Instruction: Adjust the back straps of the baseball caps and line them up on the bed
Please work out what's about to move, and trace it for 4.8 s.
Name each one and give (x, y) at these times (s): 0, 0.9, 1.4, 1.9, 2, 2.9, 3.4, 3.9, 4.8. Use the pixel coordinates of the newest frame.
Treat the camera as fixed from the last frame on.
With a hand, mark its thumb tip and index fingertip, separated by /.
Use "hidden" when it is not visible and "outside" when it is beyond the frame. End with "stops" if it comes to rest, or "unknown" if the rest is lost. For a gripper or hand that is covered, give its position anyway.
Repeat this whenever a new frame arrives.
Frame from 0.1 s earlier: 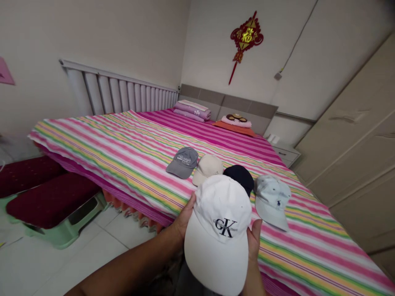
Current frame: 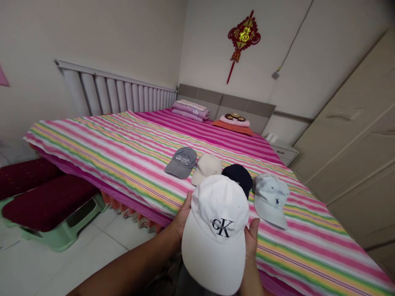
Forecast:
white CK baseball cap: (216, 232) (208, 234) (200, 232) (209, 230) (210, 231) (212, 228) (209, 226) (208, 229) (210, 230)
left hand: (194, 191)/(223, 200) (190, 191)/(212, 193) (188, 192)/(211, 194) (192, 197)/(214, 203) (193, 197)/(214, 204) (195, 203)/(213, 209) (194, 201)/(213, 207) (192, 198)/(213, 204) (193, 208)/(206, 212)
right hand: (255, 215)/(232, 204) (249, 217)/(226, 205) (234, 225)/(213, 219) (241, 225)/(216, 218) (241, 226)/(215, 218) (242, 225)/(219, 216) (240, 223)/(218, 214) (239, 223)/(219, 218) (241, 225)/(220, 218)

